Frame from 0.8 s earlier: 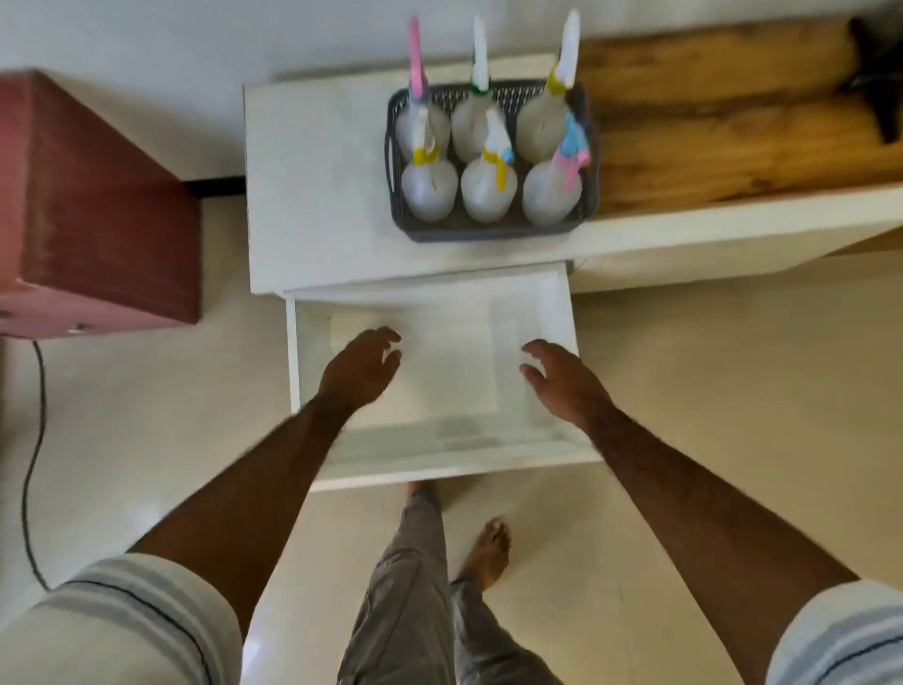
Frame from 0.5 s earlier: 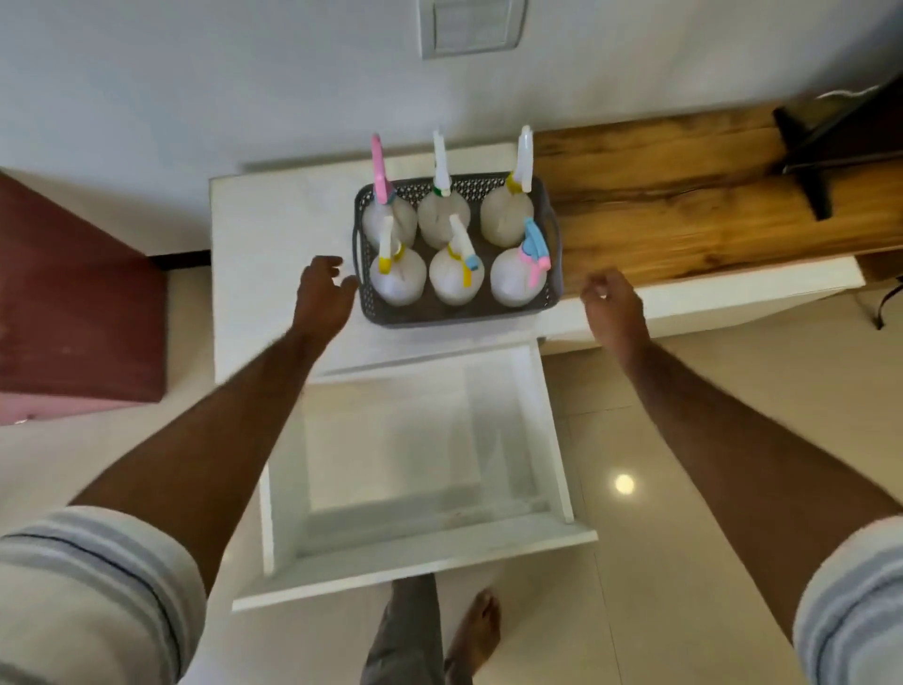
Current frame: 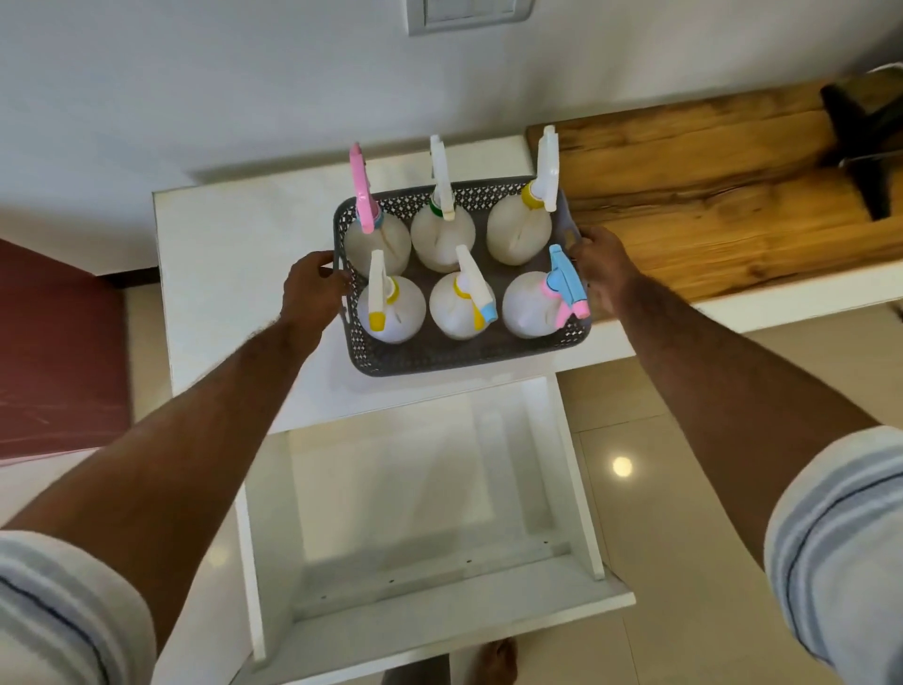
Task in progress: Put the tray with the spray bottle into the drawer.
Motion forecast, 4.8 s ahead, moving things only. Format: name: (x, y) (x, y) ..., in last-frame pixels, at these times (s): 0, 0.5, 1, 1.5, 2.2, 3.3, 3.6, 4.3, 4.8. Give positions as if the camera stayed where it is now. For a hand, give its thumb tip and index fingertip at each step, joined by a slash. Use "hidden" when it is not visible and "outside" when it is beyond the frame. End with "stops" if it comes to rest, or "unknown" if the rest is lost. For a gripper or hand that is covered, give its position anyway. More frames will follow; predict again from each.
gray basket tray with spray bottles: (461, 275) (449, 321) (438, 477) (427, 536) (422, 483) (420, 524) (420, 524) (420, 524) hidden
white drawer: (420, 534) (420, 534) (420, 534) (420, 534) (420, 534) (428, 617) (428, 615) (405, 502) (394, 440)
left hand: (342, 280)/(346, 265) (323, 330)/(331, 307) (301, 495)/(305, 462) (298, 560)/(303, 526) (334, 496)/(333, 476) (403, 684)/(381, 648) (413, 669)/(378, 611) (382, 534)/(348, 492) (362, 445)/(330, 391)
right hand: (570, 248)/(565, 244) (548, 305)/(548, 301) (553, 448)/(545, 434) (526, 492)/(519, 489) (498, 458)/(492, 454) (494, 622)/(515, 575) (481, 648)/(497, 579) (459, 512)/(481, 457) (453, 427)/(468, 360)

